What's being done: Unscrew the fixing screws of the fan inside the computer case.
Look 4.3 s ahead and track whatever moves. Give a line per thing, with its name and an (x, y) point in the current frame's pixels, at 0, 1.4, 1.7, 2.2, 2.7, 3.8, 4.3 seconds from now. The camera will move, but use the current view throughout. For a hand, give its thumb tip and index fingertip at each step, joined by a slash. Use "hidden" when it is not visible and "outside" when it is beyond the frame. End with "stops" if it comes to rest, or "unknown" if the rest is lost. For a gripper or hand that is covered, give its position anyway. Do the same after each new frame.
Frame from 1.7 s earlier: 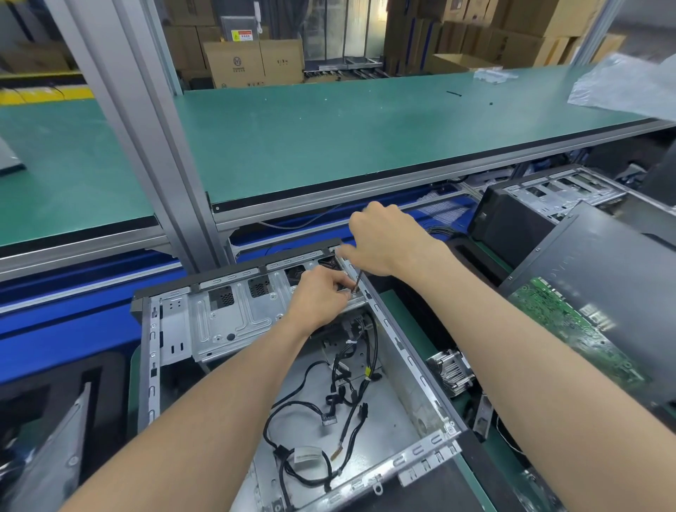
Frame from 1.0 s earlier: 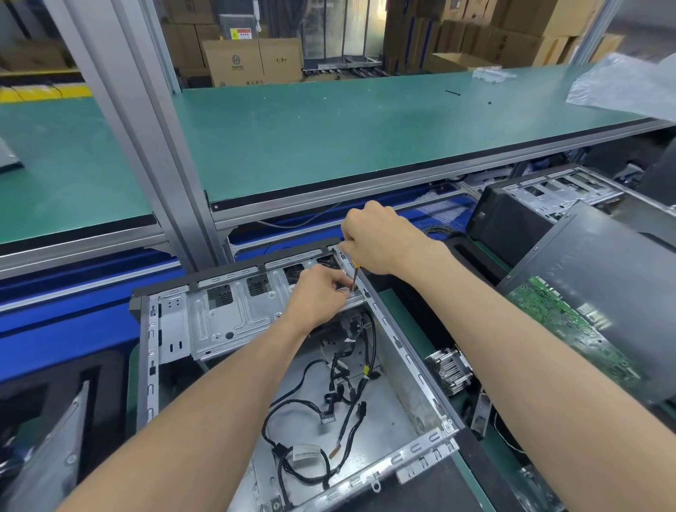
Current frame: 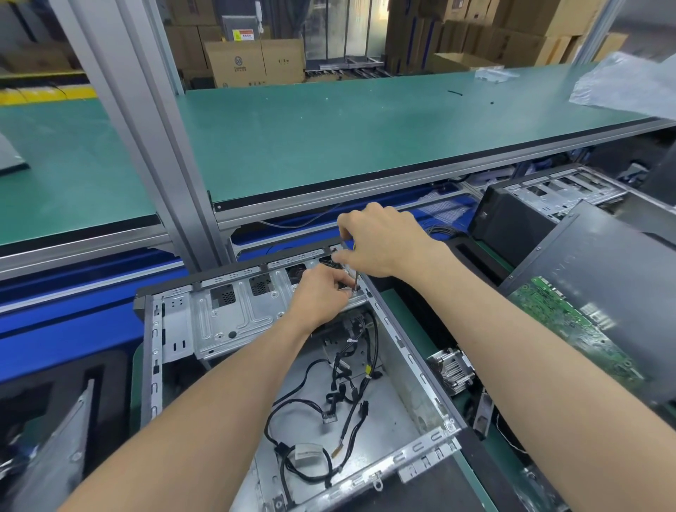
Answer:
yellow and black screwdriver: (356, 274) (358, 256) (357, 273) (355, 276) (357, 275) (355, 249) (355, 255)
right hand: (341, 249)/(353, 235) (362, 255)/(340, 250) (354, 245)/(350, 239) (358, 248)/(348, 238) (362, 247)/(350, 236) (354, 256)/(348, 248) (356, 257)/(342, 253)

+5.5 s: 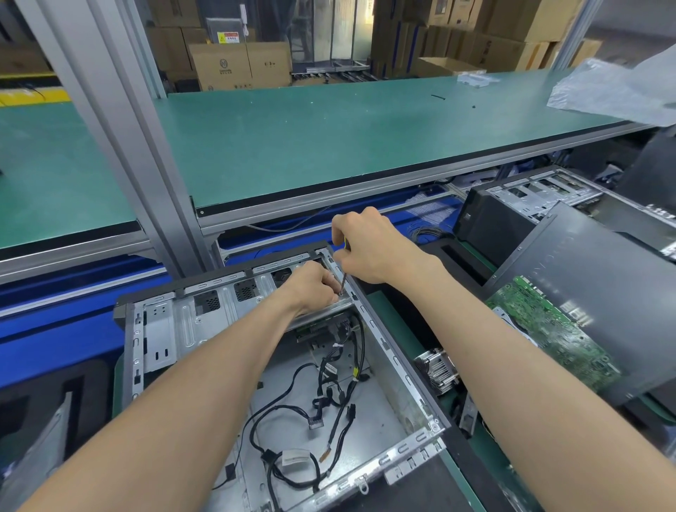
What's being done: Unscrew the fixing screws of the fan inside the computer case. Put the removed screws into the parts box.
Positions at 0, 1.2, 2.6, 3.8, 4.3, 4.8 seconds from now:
yellow and black screwdriver: (344, 274) (350, 253) (354, 251) (355, 297) (355, 352) (388, 452)
left hand: (331, 297)/(339, 295) (329, 298)/(341, 294) (349, 295)/(342, 299) (316, 295)/(333, 305) (307, 334)/(309, 340) (345, 357)/(337, 396)
right hand: (341, 245)/(337, 235) (339, 246)/(341, 242) (343, 244)/(349, 243) (348, 289)/(352, 299) (367, 370)/(363, 366) (420, 490)/(415, 483)

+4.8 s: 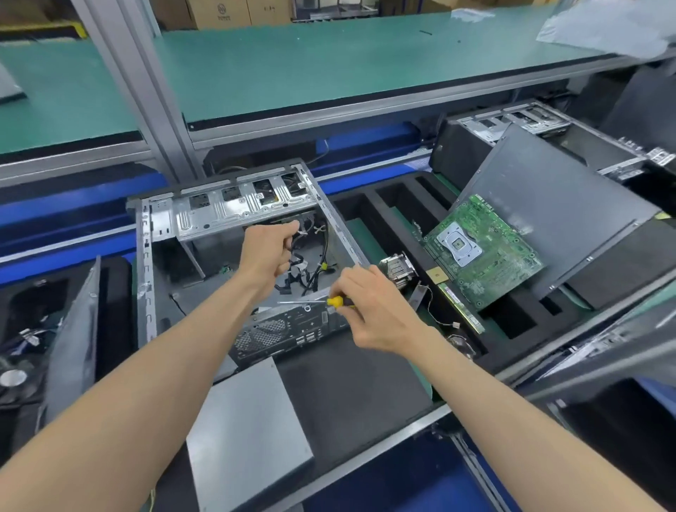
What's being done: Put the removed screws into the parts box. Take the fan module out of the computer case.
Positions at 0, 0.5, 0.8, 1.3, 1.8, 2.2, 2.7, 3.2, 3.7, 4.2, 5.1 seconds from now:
yellow and black screwdriver: (334, 302) (344, 363) (352, 366) stops
left hand: (296, 223)/(286, 243) (345, 232)/(337, 252) (373, 231)/(369, 254) (429, 222)/(457, 251) (467, 229)/(497, 258) (477, 262)/(496, 279) (462, 283)/(469, 297) (467, 273)/(469, 289) (398, 217)/(408, 224) (295, 225)/(302, 227) (284, 223)/(282, 225)
right hand: (343, 307)/(339, 299) (352, 362)/(347, 356) (386, 309)/(383, 321) (448, 259)/(424, 247) (460, 272)/(464, 274) (477, 296)/(453, 306) (471, 331)/(461, 346) (462, 305)/(455, 306) (412, 224)/(396, 238) (315, 232)/(312, 246) (307, 221)/(298, 231)

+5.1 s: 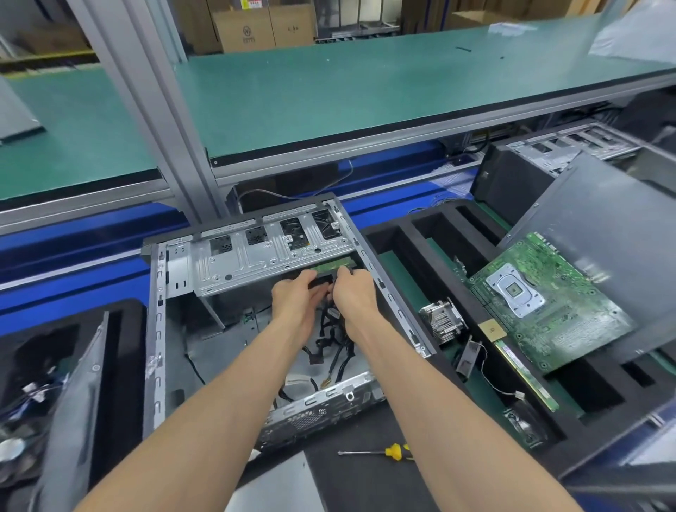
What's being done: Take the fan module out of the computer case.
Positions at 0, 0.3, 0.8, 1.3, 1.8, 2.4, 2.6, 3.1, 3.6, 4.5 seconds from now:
hard drive with green circuit board: (331, 267) (330, 276) (318, 301) (304, 298) (277, 276) (267, 272) (269, 272) (260, 272) (276, 251) (332, 242)
black cable bundle: (328, 336) (328, 336) (328, 336) (328, 336) (329, 358) (326, 357) (326, 358) (334, 350) (345, 296) (438, 250)
left hand: (316, 273)/(314, 274) (324, 293)/(308, 287) (323, 344)/(317, 321) (318, 339)/(300, 295) (292, 302)/(269, 281) (286, 299)/(252, 278) (287, 298)/(255, 274) (281, 295)/(240, 277) (294, 278)/(272, 257) (336, 263)/(300, 241)
right hand: (344, 271)/(332, 281) (354, 296)/(345, 294) (357, 308)/(351, 314) (335, 313)/(335, 299) (324, 300)/(314, 321) (323, 303)/(308, 315) (305, 311)/(308, 323) (318, 294)/(320, 306) (357, 243)/(353, 251) (473, 180)/(470, 184)

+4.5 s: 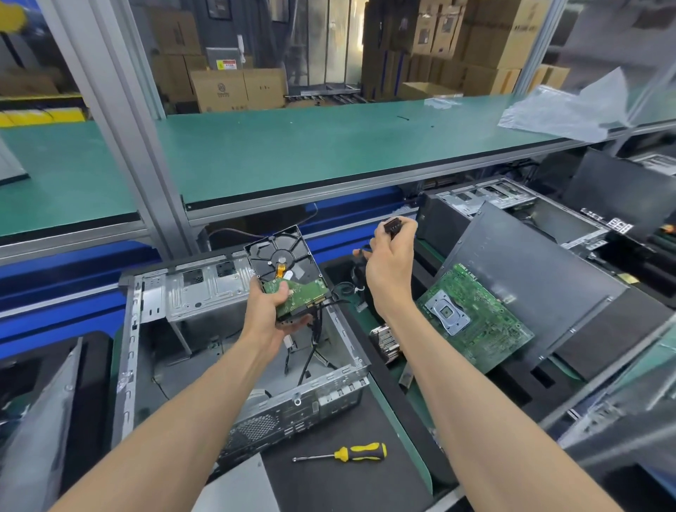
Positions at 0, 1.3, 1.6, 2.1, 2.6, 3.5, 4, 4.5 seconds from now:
hard drive with green circuit board: (287, 272) (268, 248) (295, 242) (360, 205) (347, 236) (356, 250) (356, 278) (350, 289)
black cable bundle: (361, 274) (353, 277) (368, 269) (382, 256) (385, 260) hidden hidden hidden
left hand: (289, 288)/(261, 272) (282, 264)/(281, 259) (306, 261)/(286, 251) (363, 225)/(344, 209) (349, 248)/(318, 233) (358, 257)/(353, 251) (351, 266)/(351, 261) (358, 266)/(357, 263)
right hand: (385, 224)/(382, 227) (353, 248)/(351, 261) (375, 244)/(364, 256) (359, 254)/(362, 254) (382, 262)/(378, 259) (366, 264)/(363, 265) (358, 282)/(361, 281) (351, 294)/(352, 295)

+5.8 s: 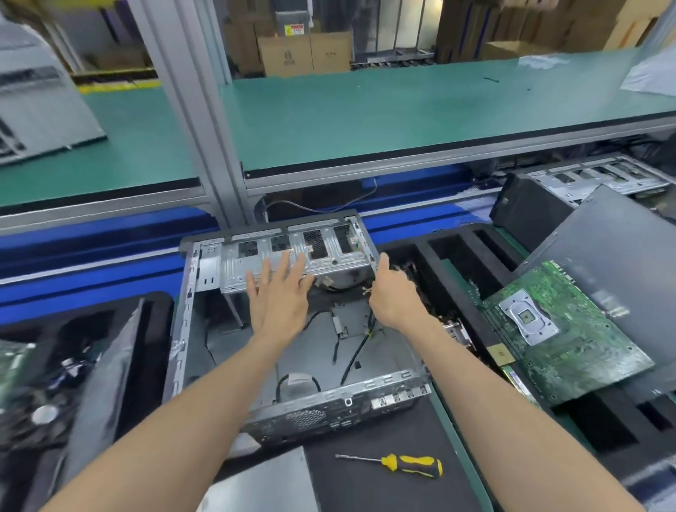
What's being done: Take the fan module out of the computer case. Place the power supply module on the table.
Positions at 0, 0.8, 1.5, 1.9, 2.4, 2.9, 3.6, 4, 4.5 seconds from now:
open black computer case: (296, 327) (292, 316) (292, 313) (280, 281) (257, 242) (246, 245) (254, 251) stops
gray metal power supply: (262, 487) (262, 487) (262, 487) (262, 487) (262, 487) (262, 487) (262, 487) outside (279, 475)
left hand: (305, 273)/(300, 254) (266, 264)/(279, 282) (268, 266)/(262, 257) (262, 247)/(252, 233) (248, 258)/(218, 248) (243, 270)/(229, 253) (265, 392)/(282, 381) (281, 471)/(244, 471) (273, 425)/(254, 449)
right hand: (377, 286)/(389, 248) (358, 275)/(355, 249) (317, 252)/(316, 252) (318, 231)/(316, 223) (305, 238)/(299, 225) (304, 246)/(298, 243) (264, 424)/(263, 406) (262, 492)/(303, 462) (272, 426)/(306, 430)

